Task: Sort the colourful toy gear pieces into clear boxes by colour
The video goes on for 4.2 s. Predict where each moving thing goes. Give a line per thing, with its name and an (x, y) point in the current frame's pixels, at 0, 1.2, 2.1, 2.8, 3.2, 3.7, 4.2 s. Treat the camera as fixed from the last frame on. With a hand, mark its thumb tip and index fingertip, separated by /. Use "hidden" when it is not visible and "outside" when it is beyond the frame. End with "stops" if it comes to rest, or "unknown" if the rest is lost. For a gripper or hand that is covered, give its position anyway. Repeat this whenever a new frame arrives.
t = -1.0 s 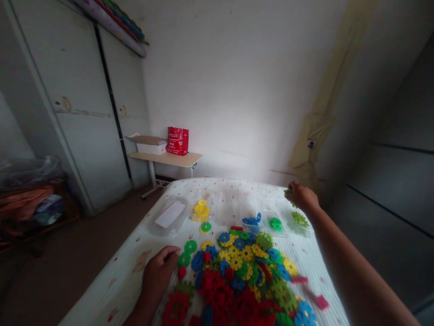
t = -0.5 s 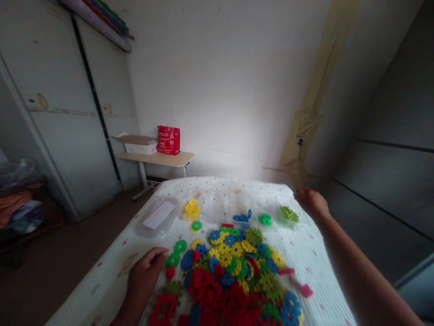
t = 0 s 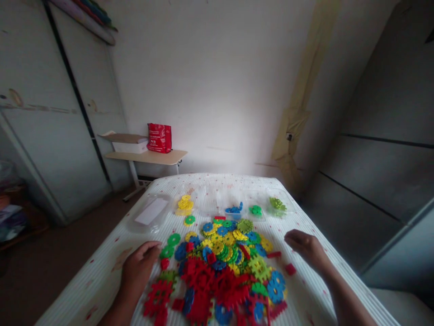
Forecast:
red connector stick: (274, 254) (257, 238) (207, 205) (207, 205) (207, 205) (207, 205) hidden
small red peg: (190, 246) (190, 246) (190, 246) (190, 248) (194, 235) (198, 219) (201, 205)
left hand: (159, 247)/(160, 247) (159, 247)/(161, 246) (157, 247)/(161, 246) (186, 253)/(198, 241) (178, 253)/(192, 247) (180, 283)/(189, 277) (204, 205)/(203, 201)
right hand: (286, 238)/(286, 243) (262, 238)/(262, 243) (271, 218)/(270, 219) (281, 232)/(281, 233) stops

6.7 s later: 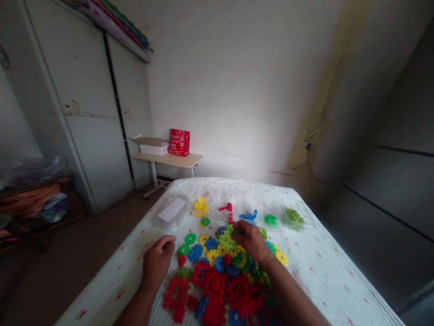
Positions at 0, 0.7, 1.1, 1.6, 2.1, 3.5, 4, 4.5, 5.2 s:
lime green square gear: (229, 240) (298, 199) (293, 214) stops
bunch of red square gears: (212, 281) (212, 281) (212, 281) (212, 281) (205, 278) (207, 293) (210, 312) (210, 310) (208, 319)
left hand: (172, 243)/(175, 241) (175, 243)/(176, 242) (175, 243)/(177, 242) (197, 269)/(203, 262) (197, 284)/(205, 268) (208, 314)/(211, 307) (209, 316)/(224, 306) (205, 314)/(222, 304) outside/(221, 308)
right hand: (236, 239)/(234, 234) (304, 200)/(306, 200) (309, 215)/(307, 213) (305, 248)/(304, 246) (302, 249)/(300, 248) stops

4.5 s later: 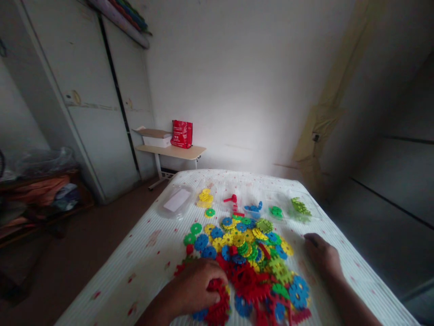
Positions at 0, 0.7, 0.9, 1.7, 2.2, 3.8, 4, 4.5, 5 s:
bunch of red square gears: (218, 295) (217, 303) (216, 295) (214, 261) (208, 254) (231, 199) stops
red square gear: hidden hidden hidden hidden hidden (242, 277) (242, 277) (243, 273) (223, 219)
left hand: (213, 299)/(229, 290) outside/(228, 293) (208, 317)/(229, 290) (216, 272)/(220, 252) (210, 245)/(212, 235) unknown

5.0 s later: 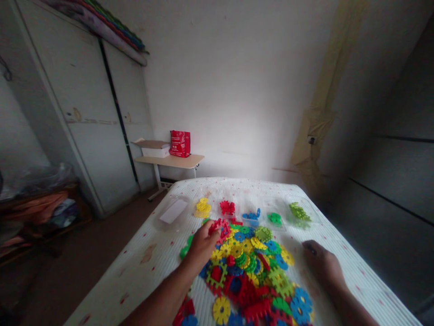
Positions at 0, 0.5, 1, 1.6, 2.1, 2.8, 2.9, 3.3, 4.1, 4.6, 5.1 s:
red square gear: (220, 230) (228, 208) (228, 208) (228, 208) (228, 208) hidden hidden hidden hidden hidden hidden
red toothed gear: (256, 306) (256, 306) (256, 306) (256, 306) (255, 302) (236, 199) (228, 205) stops
small red cube connector: (185, 264) (185, 264) (185, 264) (185, 264) (185, 264) (185, 264) (185, 264) (185, 264) (186, 262) (181, 259) (177, 281)
left hand: (220, 229)/(220, 229) (221, 208)/(220, 202) (170, 242)/(172, 240) (179, 247)/(183, 244) (180, 248)/(184, 244) (178, 246)/(183, 243) (176, 246)/(180, 243) (178, 246)/(183, 244) (184, 268)/(191, 262) (181, 265)/(183, 262) (173, 296)/(185, 284)
right hand: (307, 250)/(303, 249) (307, 250)/(303, 248) (285, 251)/(282, 256) (274, 260)/(271, 261) (267, 318)/(265, 324) (235, 204)/(237, 198) (233, 201)/(235, 194) (260, 224)/(259, 229) (288, 250)/(287, 250) stops

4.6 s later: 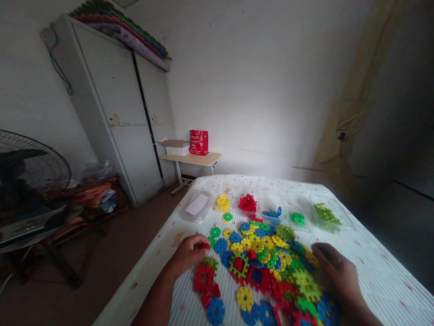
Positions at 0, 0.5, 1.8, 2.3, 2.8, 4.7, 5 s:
small red cube connector: (205, 246) (204, 266) hidden hidden hidden hidden hidden
red square gear: (204, 277) (205, 277) (225, 223) (247, 201) (247, 201) (247, 201) hidden
small red cube connector: (252, 254) (252, 254) (252, 254) (252, 254) (252, 254) hidden (248, 205)
left hand: (206, 252)/(208, 250) (201, 277)/(210, 269) (224, 217)/(224, 213) (233, 209)/(231, 205) (200, 233)/(205, 232) (202, 236)/(206, 235) (203, 236)/(207, 235)

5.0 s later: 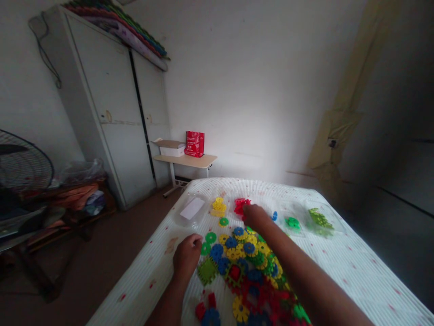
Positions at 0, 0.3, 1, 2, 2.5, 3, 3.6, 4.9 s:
red square gear: (254, 292) (254, 292) (254, 292) (256, 292) (237, 252) (242, 227) (245, 206) (245, 206)
small red connector pieces: (206, 305) (206, 305) (206, 305) (206, 305) (206, 305) (206, 305) (205, 305) (239, 201)
left hand: (198, 241)/(202, 240) (198, 242)/(203, 240) (231, 275)/(234, 271) (255, 320)/(264, 291) (242, 253)/(244, 244) unknown
right hand: (242, 223)/(242, 217) (258, 204)/(257, 202) (322, 254)/(319, 257) (319, 256)/(316, 257) (318, 256)/(315, 258) stops

